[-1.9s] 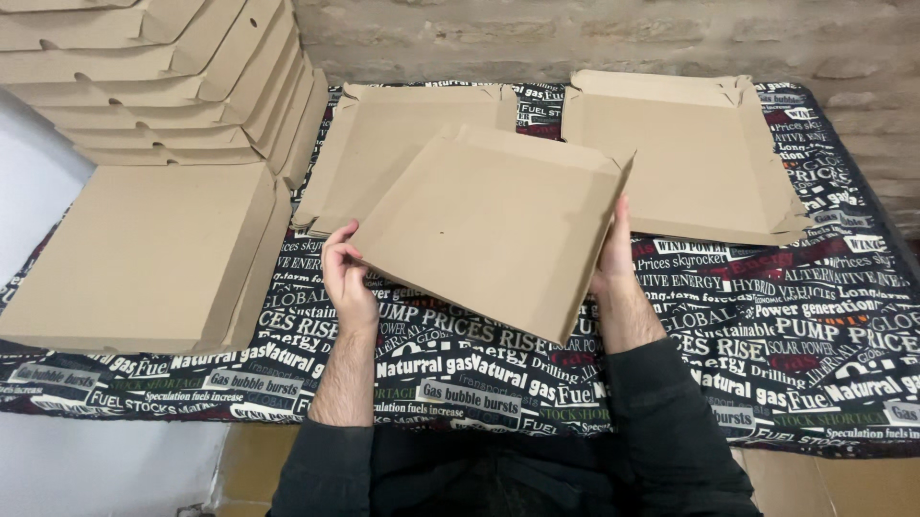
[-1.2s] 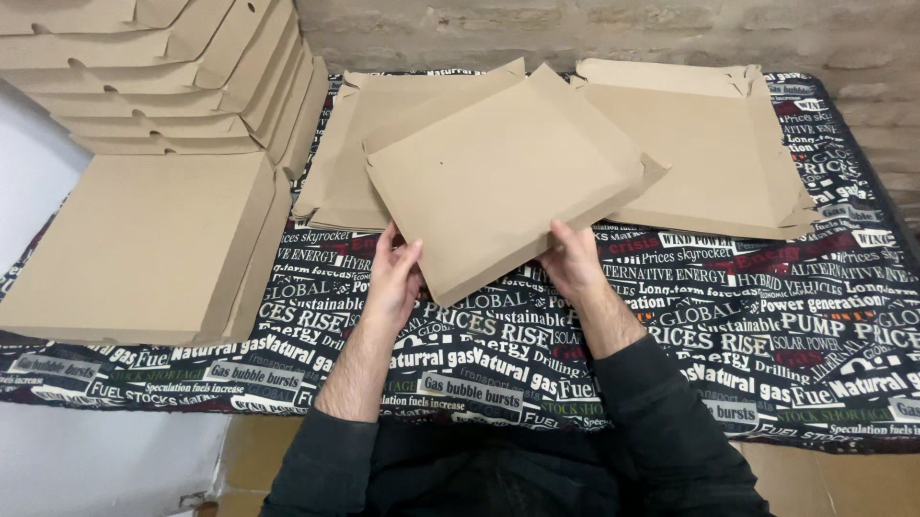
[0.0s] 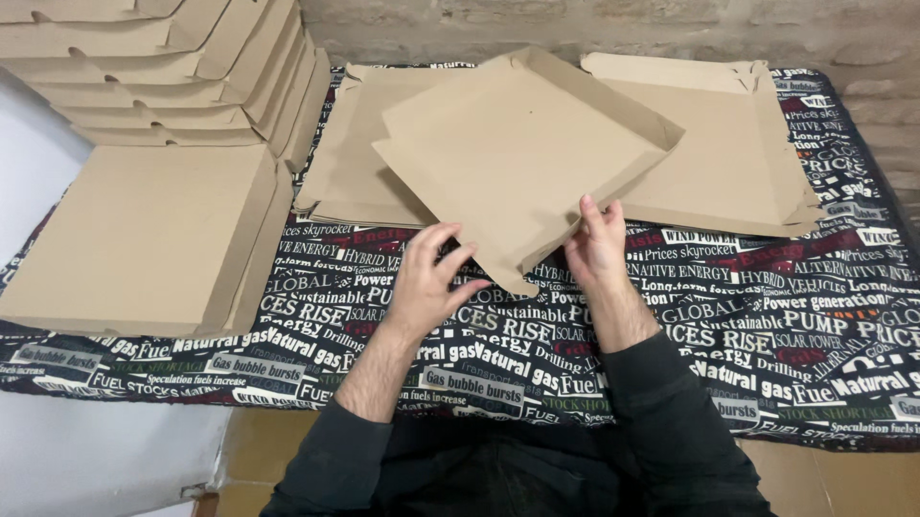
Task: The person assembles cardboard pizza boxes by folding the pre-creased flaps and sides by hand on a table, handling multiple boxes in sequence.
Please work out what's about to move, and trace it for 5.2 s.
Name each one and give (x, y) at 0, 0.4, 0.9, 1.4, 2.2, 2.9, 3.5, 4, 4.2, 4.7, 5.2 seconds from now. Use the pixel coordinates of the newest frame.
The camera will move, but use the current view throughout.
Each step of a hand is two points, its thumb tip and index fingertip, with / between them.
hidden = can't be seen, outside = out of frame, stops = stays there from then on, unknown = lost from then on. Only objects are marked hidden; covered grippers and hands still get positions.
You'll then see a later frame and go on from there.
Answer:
cardboard pizza box base: (525, 165) (537, 163) (539, 162) (543, 159) (541, 163) (471, 191) (440, 181) (406, 172) stops
left hand: (487, 277)/(470, 241) (493, 265)/(487, 263) (505, 254)/(501, 255) (505, 254)/(500, 255) (503, 255)/(496, 247) (369, 248)/(369, 244) (340, 273)/(343, 261) (321, 261)/(321, 243) (334, 263)/(330, 226) (511, 249)/(521, 222) (579, 225)/(583, 210)
right hand: (589, 200)/(598, 193) (575, 203)/(592, 196) (571, 201)/(589, 191) (570, 199)/(589, 191) (600, 199)/(590, 183) (585, 198)/(576, 203) (539, 194)/(544, 192) (487, 212)/(495, 196) (524, 211)/(529, 194) (607, 219)/(613, 203) (610, 225)/(616, 211)

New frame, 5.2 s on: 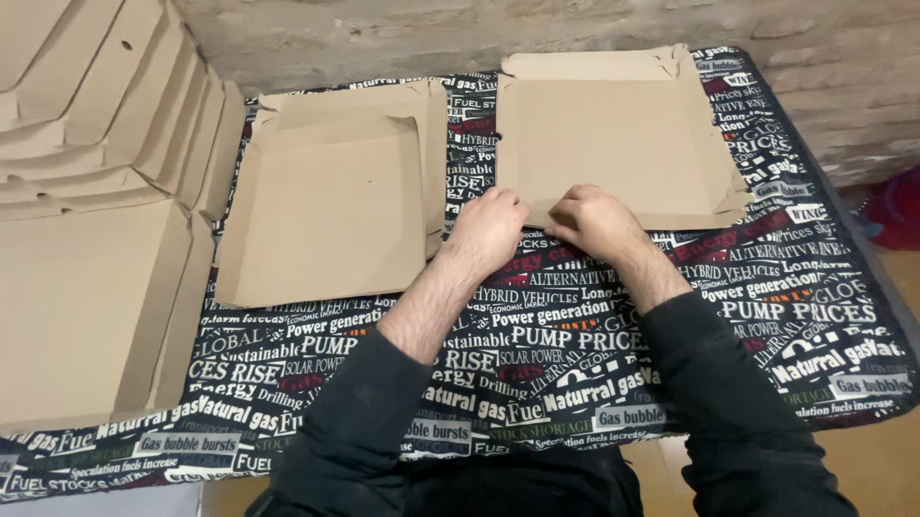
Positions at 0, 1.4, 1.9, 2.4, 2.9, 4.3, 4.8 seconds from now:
cardboard pizza box lid: (611, 141) (638, 148) (599, 187) (604, 184) (604, 185) (626, 171) (624, 182)
left hand: (519, 235)/(520, 218) (579, 205)/(575, 202) (543, 288)/(543, 252) (511, 255)/(505, 253) (516, 256)/(513, 253) (558, 290)/(554, 258) (546, 276)/(543, 273)
right hand: (550, 229)/(555, 214) (690, 186)/(650, 185) (666, 222)/(665, 225) (662, 218)/(660, 225) (653, 217)/(653, 222) (673, 221)/(680, 212) (668, 217)/(671, 210)

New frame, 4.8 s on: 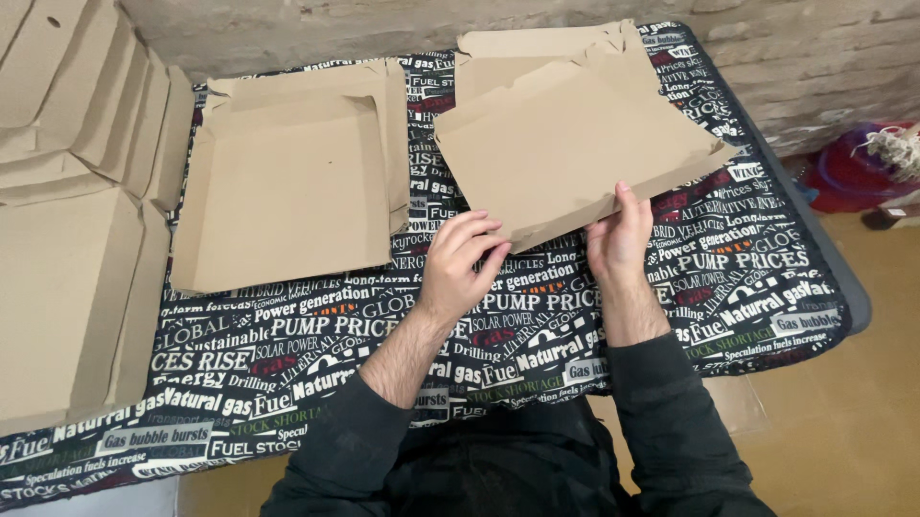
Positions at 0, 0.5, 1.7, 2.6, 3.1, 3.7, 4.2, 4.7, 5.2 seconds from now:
cardboard pizza box lid: (578, 146) (571, 139) (537, 160) (571, 154) (568, 150) (558, 177) (550, 170) (582, 147) (574, 149)
left hand: (510, 244)/(507, 241) (511, 244)/(505, 243) (409, 211)/(410, 184) (514, 248)/(510, 246) (516, 244)/(511, 237) (427, 231)/(438, 231) (418, 219)/(429, 214) (527, 256)/(517, 243) (517, 246)/(513, 244)
right hand: (623, 186)/(626, 179) (612, 192)/(616, 184) (662, 169)/(624, 162) (607, 197)/(612, 193) (596, 198)/(605, 189) (706, 171)/(654, 149) (671, 174)/(642, 171) (634, 190)/(633, 191) (622, 193)/(621, 192)

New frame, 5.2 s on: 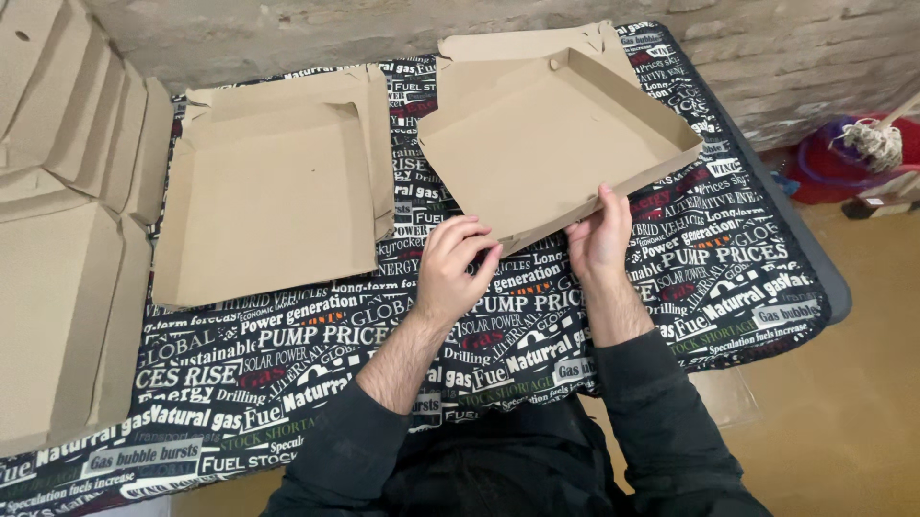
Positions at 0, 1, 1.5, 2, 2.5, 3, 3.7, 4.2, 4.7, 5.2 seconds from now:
cardboard pizza box base: (267, 201) (267, 201) (267, 201) (267, 201) (267, 201) (267, 201) (262, 199) (257, 206) (260, 213) (262, 227)
cardboard pizza box lid: (553, 148) (519, 176) (525, 162) (559, 137) (539, 167) (532, 51) (342, 58) (212, 110) (221, 140) (225, 157)
left hand: (500, 246)/(496, 245) (388, 229)/(396, 228) (395, 222)/(403, 208) (462, 241)/(451, 233) (497, 291)/(495, 255) (248, 299)/(169, 268) (243, 293)/(192, 272) (240, 294)/(204, 283) (241, 295)/(206, 297) (239, 293)/(183, 281)
right hand: (603, 190)/(602, 189) (681, 177)/(623, 150) (645, 175)/(617, 172) (716, 195)/(646, 143) (595, 201)/(596, 204) (569, 84)/(589, 68) (335, 45)/outside (233, 133)/(202, 88) (229, 159)/(198, 130) (233, 209)/(210, 181)

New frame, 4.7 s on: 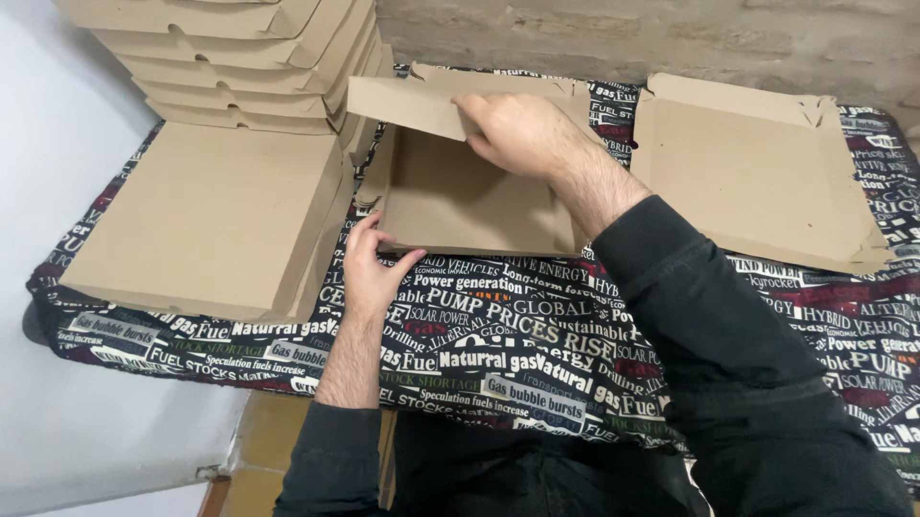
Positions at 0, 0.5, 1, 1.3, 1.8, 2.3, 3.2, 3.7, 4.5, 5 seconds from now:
cardboard pizza box lid: (463, 115) (466, 131) (473, 163) (482, 167) (485, 166) (483, 165) (486, 167) (489, 159) (481, 166) (260, 236)
left hand: (421, 252)/(394, 245) (421, 250)/(384, 225) (402, 239)/(366, 232) (414, 250)/(361, 213) (438, 261)/(415, 214) (531, 257)/(558, 212) (543, 246)/(557, 229) (536, 252)/(553, 242) (476, 286)/(440, 251) (203, 332)/(199, 335)
right hand: (477, 133)/(459, 102) (465, 177)/(455, 148) (467, 231)/(447, 201) (478, 246)/(456, 213) (567, 268)/(577, 193) (566, 259)/(571, 243) (575, 238)/(572, 238) (556, 241)/(554, 249) (575, 275)/(570, 275) (564, 320)/(551, 317)

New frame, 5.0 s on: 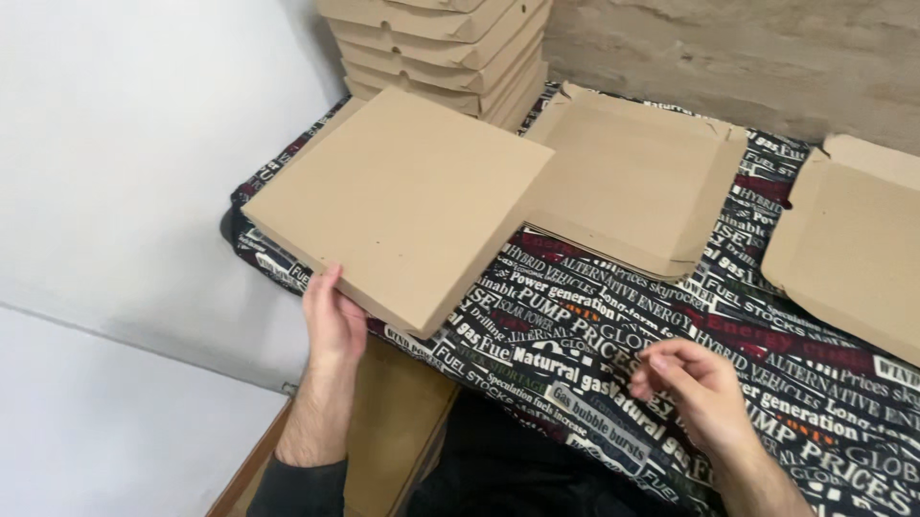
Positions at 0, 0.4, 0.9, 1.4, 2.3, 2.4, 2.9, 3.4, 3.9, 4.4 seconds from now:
cardboard pizza box lid: (400, 204) (348, 173) (352, 164) (360, 165) (353, 160) stops
flat creased cardboard box blank: (632, 180) (632, 180) (632, 180) (632, 180) (632, 180) (621, 169) (635, 159) (659, 179) (635, 173) (649, 166)
flat creased cardboard box blank: hidden hidden hidden hidden hidden hidden hidden (596, 237) (558, 240) (571, 230)
left hand: (337, 268)/(334, 269) (301, 225)/(307, 237) (306, 213)/(271, 210) (312, 211)/(282, 210) (621, 264)/(632, 248) (621, 262)/(628, 247) (650, 217)/(644, 217) (696, 222)/(688, 223) (631, 242)/(637, 243) (649, 221)/(651, 221)
right hand: (653, 362)/(639, 355) (660, 375)/(645, 370) (671, 383)/(656, 379) (680, 383)/(665, 378) (695, 361)/(686, 360) (693, 361)/(683, 359) (681, 358)/(675, 352) (639, 301)/(664, 252) (653, 297)/(666, 257) (643, 288)/(663, 251)

